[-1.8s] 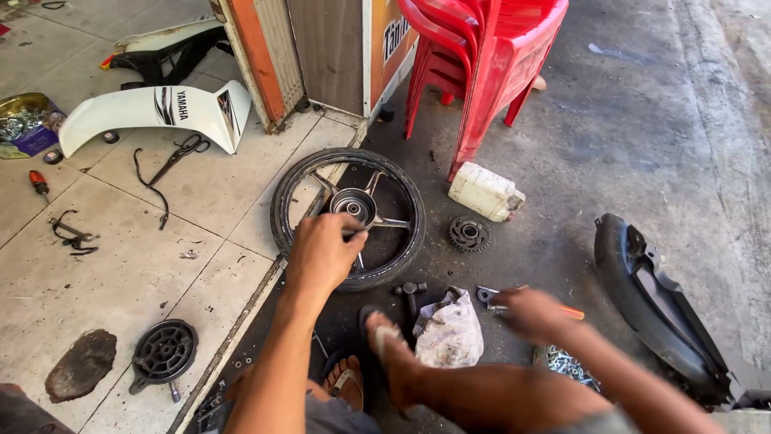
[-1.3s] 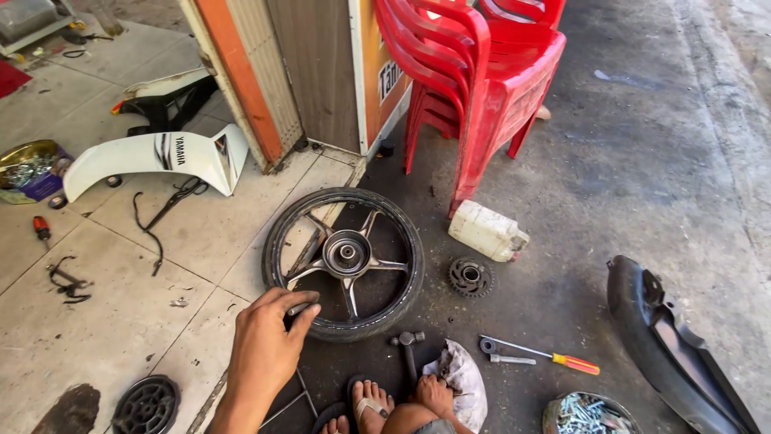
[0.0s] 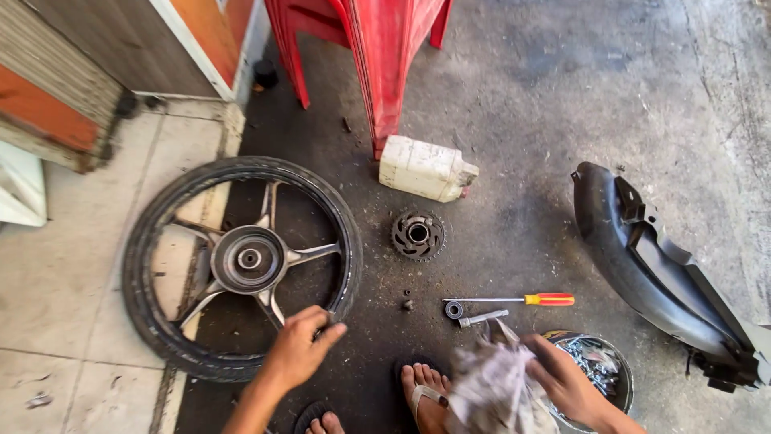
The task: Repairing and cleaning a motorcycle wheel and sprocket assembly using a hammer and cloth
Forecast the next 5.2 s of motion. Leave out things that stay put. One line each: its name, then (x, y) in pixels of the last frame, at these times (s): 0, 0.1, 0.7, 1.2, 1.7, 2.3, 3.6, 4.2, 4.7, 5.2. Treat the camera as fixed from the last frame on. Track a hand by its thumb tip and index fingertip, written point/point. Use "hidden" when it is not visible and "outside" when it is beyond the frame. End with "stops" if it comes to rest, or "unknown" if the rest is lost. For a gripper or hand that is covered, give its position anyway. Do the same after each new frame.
dirty white cloth: (494, 386) (446, 355) (437, 297) (439, 287) (461, 308) (480, 286) (510, 246) stops
ball-peen hammer: (347, 403) (347, 403) (347, 403) (347, 403) (347, 403) (347, 403) (347, 403) (543, 417) (525, 338) (475, 290)
dark sprocket hub assembly: (417, 234) (417, 234) (417, 234) (433, 213) (394, 294) (405, 290) (405, 290) (405, 290) (423, 334) (404, 300)
small metal punch: (323, 325) (345, 334) (332, 320) (332, 313) (324, 315) (346, 300) (354, 294) (389, 297) (416, 324) (402, 290)
left hand: (343, 331)/(333, 339) (354, 338)/(347, 345) (340, 322)/(336, 333) (342, 314)/(335, 331) (332, 310)/(331, 323) (355, 300)/(353, 309) (363, 300)/(365, 301) (393, 304)/(395, 299) (419, 325)/(412, 321) (407, 296)/(401, 290)
right hand: (502, 347)/(485, 329) (471, 314)/(459, 300) (456, 223)/(460, 238) (451, 233)/(452, 238) (424, 301)/(430, 306) (533, 254)/(539, 249) (525, 322)/(527, 308) outside (529, 388)/(532, 393) (464, 303)/(463, 299)

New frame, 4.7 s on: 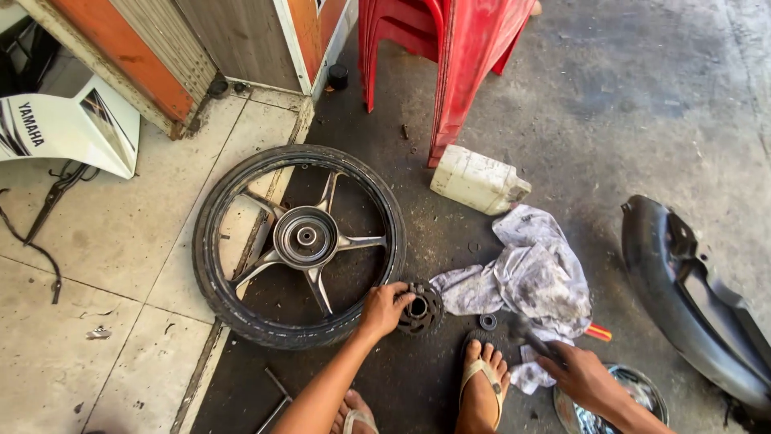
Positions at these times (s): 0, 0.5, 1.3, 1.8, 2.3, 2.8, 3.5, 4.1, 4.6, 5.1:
ball-peen hammer: (548, 352) (484, 303) (461, 252) (464, 234) (458, 248) (454, 249) (447, 235) (463, 253) (463, 258) (450, 245)
dark sprocket hub assembly: (418, 307) (391, 275) (383, 261) stops
small metal punch: (408, 293) (387, 259) (381, 246) (381, 247) (382, 246) (383, 245) (382, 251) (380, 255) (382, 248) (379, 246)
left hand: (412, 297)/(404, 286) (394, 267)/(386, 258) (383, 251)/(377, 248) (382, 252)/(377, 250) (382, 251)/(377, 250) (384, 251)/(378, 249) (383, 254)/(377, 250) (384, 261)/(377, 258) (386, 255)/(378, 255) (382, 253)/(375, 255)
right hand: (542, 363)/(545, 363) (467, 295)/(465, 281) (432, 237)/(434, 229) (443, 219)/(443, 204) (435, 234)/(432, 223) (433, 239)/(430, 230) (432, 228)/(433, 221) (442, 235)/(441, 219) (444, 246)/(441, 233) (429, 241)/(426, 229)

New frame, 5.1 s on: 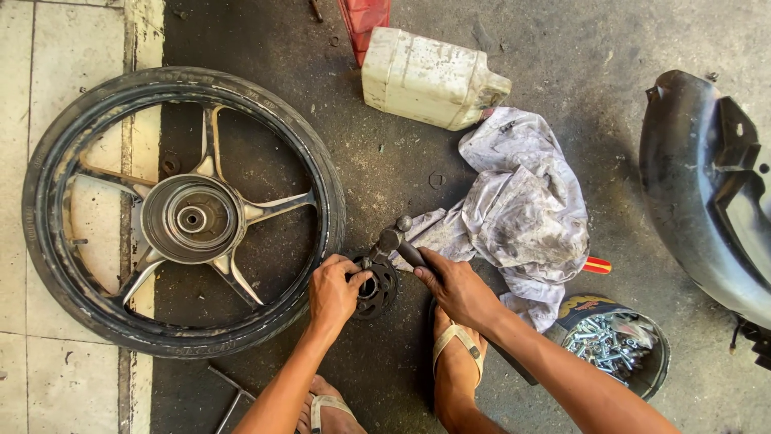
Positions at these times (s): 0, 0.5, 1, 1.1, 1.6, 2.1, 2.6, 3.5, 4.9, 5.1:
ball-peen hammer: (438, 282) (427, 274) (421, 277) (450, 249) (441, 278) (427, 282) (464, 319) (461, 312) (481, 268) (479, 288)
dark sprocket hub assembly: (370, 287) (371, 288) (365, 296) (369, 302) (366, 312) (365, 307) (374, 297) (375, 290) stops
small metal punch: (364, 266) (364, 271) (359, 279) (361, 286) (359, 297) (344, 346) (348, 313) (371, 278) stops
left hand: (366, 274)/(359, 275) (366, 277)/(360, 276) (364, 290)/(356, 287) (365, 295)/(356, 292) (365, 304)/(355, 300) (344, 333)/(336, 343) (355, 317)/(350, 322) (380, 281)/(368, 278) stops
right hand: (416, 271)/(413, 256) (403, 266)/(402, 255) (406, 268)/(407, 250) (415, 252)/(415, 231) (406, 278)/(420, 261) (402, 280)/(416, 272) (451, 324)/(456, 311) (442, 317)/(448, 305) (457, 254)/(456, 238) (464, 263)/(459, 247)

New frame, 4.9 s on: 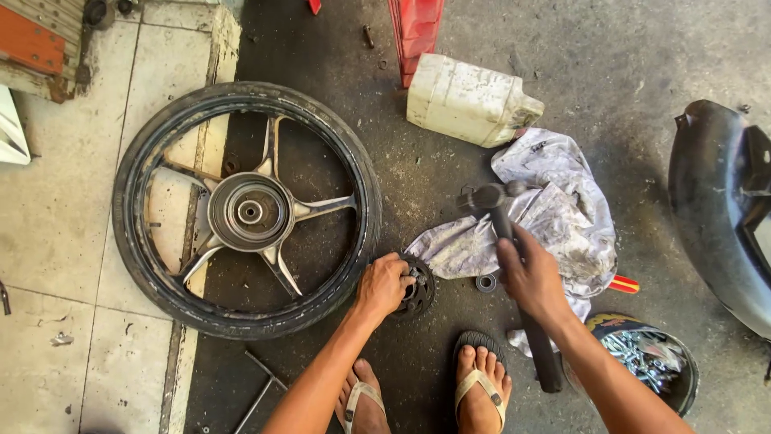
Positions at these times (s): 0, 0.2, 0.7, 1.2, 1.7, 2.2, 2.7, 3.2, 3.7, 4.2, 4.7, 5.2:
ball-peen hammer: (516, 265) (513, 284) (488, 309) (485, 320) (482, 324) (489, 330) (490, 326) (474, 317) (473, 290) (468, 286) (467, 296) (480, 300)
dark sprocket hub assembly: (411, 287) (407, 288) (407, 288) (407, 288) (400, 299) (398, 296) (399, 297) (401, 298) (402, 299) (403, 296) (399, 297) (393, 306)
small metal punch: (408, 274) (406, 271) (409, 273) (407, 273) (401, 288) (400, 281) (400, 282) (401, 283) (400, 281) (401, 280) (396, 282) (390, 290)
left hand: (410, 278)/(404, 277) (409, 278)/(403, 277) (407, 279)/(404, 276) (408, 280)/(403, 277) (403, 289)/(396, 286) (400, 288)/(392, 284) (400, 289)/(391, 283) (400, 289)/(393, 284) (402, 289)/(397, 286) (402, 288)/(397, 285) (399, 291)/(394, 285) (394, 299)/(388, 293)
right hand: (493, 250)/(491, 236) (499, 259)/(494, 245) (465, 294)/(463, 276) (473, 280)/(473, 270) (462, 300)/(463, 291) (470, 318)/(473, 303) (471, 315)/(472, 298) (447, 305)/(448, 290) (448, 282)/(449, 273) (443, 280)/(442, 272) (451, 275)/(455, 271) (448, 288)/(457, 285)

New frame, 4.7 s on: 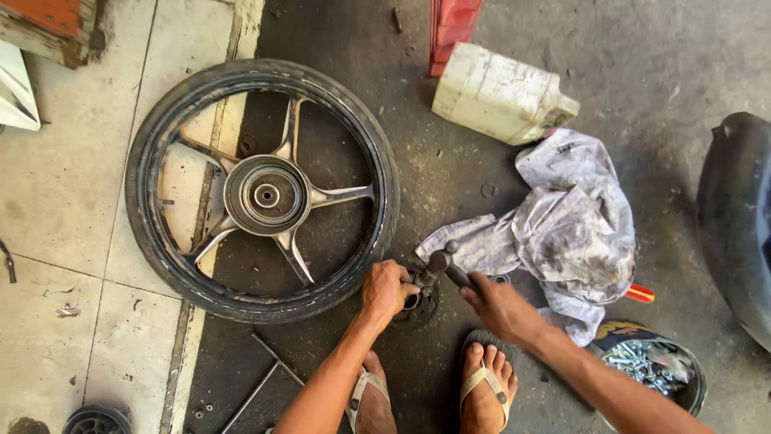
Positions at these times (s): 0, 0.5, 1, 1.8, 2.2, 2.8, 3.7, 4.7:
ball-peen hammer: (485, 301) (498, 306) (501, 332) (524, 337) (523, 341) (509, 328) (563, 301) (506, 340)
dark sprocket hub assembly: (413, 298) (406, 306) (401, 314) (428, 295) (425, 296) (430, 292) stops
small metal punch: (412, 282) (405, 290) (374, 333) (431, 282) (428, 282) (432, 280) (432, 286) hidden
left hand: (415, 291)/(409, 286) (409, 299)/(403, 293) (373, 333)/(366, 337) (432, 287)/(425, 282) (422, 280)/(420, 283) (430, 281)/(426, 277) (433, 284)/(424, 281) (424, 282)/(420, 273)
right hand: (471, 279)/(475, 275) (466, 292)/(475, 289) (486, 331)/(494, 325) (506, 332)/(513, 323) (504, 336)/(509, 324) (493, 306)/(490, 302) (553, 286)/(546, 276) (493, 317)/(489, 311)

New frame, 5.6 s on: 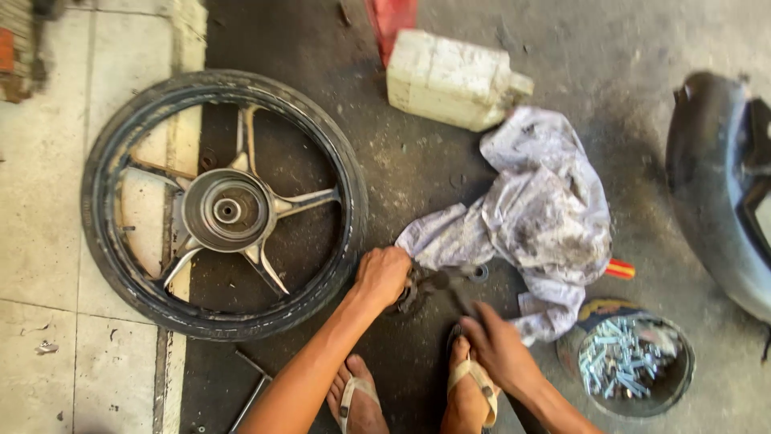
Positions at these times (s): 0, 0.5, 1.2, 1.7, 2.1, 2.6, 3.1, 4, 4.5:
ball-peen hammer: (482, 335) (521, 327) (495, 332) (475, 343) (473, 310) (478, 315) (482, 304) (481, 313) (471, 313)
dark sprocket hub assembly: (404, 289) (408, 284) (409, 283) (405, 281) (395, 279) (400, 273) stops
small metal punch: hidden (408, 272) (414, 274) (408, 272) (395, 261) (399, 263) stops
left hand: (405, 268)/(397, 262) (408, 279)/(406, 264) (411, 280)/(410, 269) (404, 274)/(397, 267) (390, 262)/(379, 260) (386, 257)/(382, 261) (393, 265)/(391, 264) (392, 260)/(392, 262) (392, 266)/(390, 263)
right hand: (470, 318)/(471, 308) (509, 303)/(505, 289) (479, 313)/(477, 304) (460, 342)/(465, 336) (457, 307)/(462, 293) (462, 309)/(467, 295) (457, 285)/(457, 273) (466, 292)/(463, 283) (451, 293)/(450, 280)

